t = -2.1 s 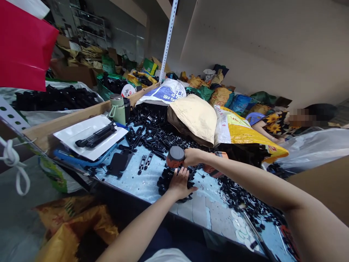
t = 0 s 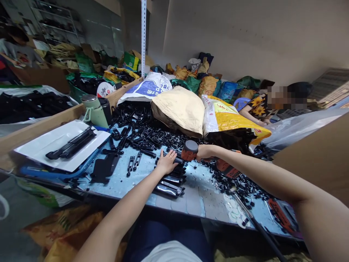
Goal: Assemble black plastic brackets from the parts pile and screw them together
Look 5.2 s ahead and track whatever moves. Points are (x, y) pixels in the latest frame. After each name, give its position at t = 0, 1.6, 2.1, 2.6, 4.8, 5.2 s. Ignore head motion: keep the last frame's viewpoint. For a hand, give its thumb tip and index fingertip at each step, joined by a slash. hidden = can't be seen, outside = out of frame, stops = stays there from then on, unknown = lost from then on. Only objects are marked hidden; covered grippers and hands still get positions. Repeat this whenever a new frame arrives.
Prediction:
orange and grey cordless drill: (208, 156) (211, 181) (264, 200) hidden hidden hidden
left hand: (178, 162)/(178, 154) (178, 195)/(177, 175) (177, 192)/(176, 175) (156, 182)/(155, 182) (73, 253)/(70, 250) (129, 147)/(123, 141)
right hand: (198, 161)/(196, 160) (200, 189)/(200, 186) (244, 183)/(243, 182) unknown

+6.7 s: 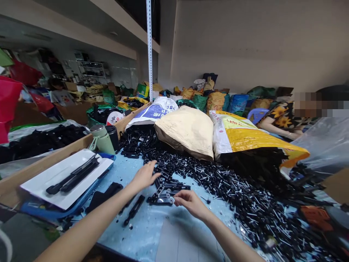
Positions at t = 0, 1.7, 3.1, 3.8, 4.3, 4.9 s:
tan paper sack of parts: (186, 132) (188, 133) (189, 131) (192, 128) (195, 126) (198, 123)
left hand: (159, 174)/(158, 163) (192, 149)/(195, 139) (154, 97)/(152, 101) (160, 43)/(161, 56) outside/(205, 23) (170, 157)/(184, 156)

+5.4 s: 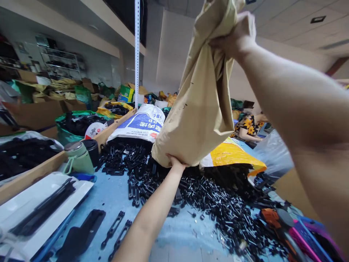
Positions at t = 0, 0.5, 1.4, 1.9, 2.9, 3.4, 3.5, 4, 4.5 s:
tan paper sack of parts: (197, 106) (205, 102) (180, 123) stops
black plastic bracket channel: hidden hidden (182, 154) (181, 157) (202, 251) outside outside (191, 240) (203, 257)
black slotted link arm: hidden hidden hidden (132, 165) (176, 246) (176, 244) (176, 244) (175, 247) (185, 253)
right hand: (226, 22)/(225, 28) (191, 158)/(203, 145) (181, 160)/(182, 152) (182, 162)/(181, 152) (199, 237)/(192, 227) outside/(194, 258) outside (188, 242)/(185, 226) (201, 250)/(192, 229)

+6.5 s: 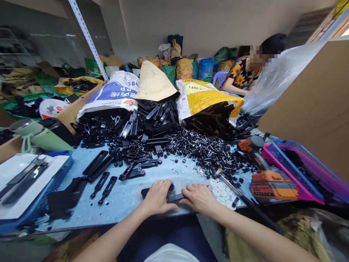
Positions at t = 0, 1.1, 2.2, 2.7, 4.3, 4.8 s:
black plastic bracket channel: (158, 192) (163, 192) (165, 193) (168, 189) (150, 169) (150, 169)
black plastic bracket foot: (179, 197) (183, 199) (191, 196) (187, 193) hidden hidden
left hand: (179, 206)/(174, 186) (147, 185)/(149, 181) (151, 193)/(155, 187) (172, 198)/(172, 186) (113, 144)/(108, 145) (111, 145)/(107, 142)
right hand: (181, 200)/(185, 195) (183, 184)/(179, 183) (181, 193)/(175, 188) (185, 197)/(188, 188) (164, 173)/(162, 166) unknown

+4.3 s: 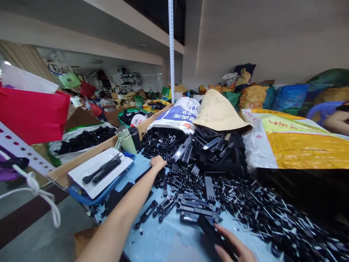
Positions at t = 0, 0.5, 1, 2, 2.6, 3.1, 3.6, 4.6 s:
black plastic bracket channel: (217, 237) hidden hidden outside outside outside outside outside
black slotted link arm: (161, 164) (162, 171) (193, 237) outside outside (203, 256) outside hidden
black plastic bracket foot: hidden hidden hidden hidden hidden hidden (343, 195) outside
left hand: (164, 161)/(161, 160) (169, 170)/(166, 165) (198, 242)/(200, 229) outside outside/(226, 251) outside/(221, 244) outside/(222, 260) outside

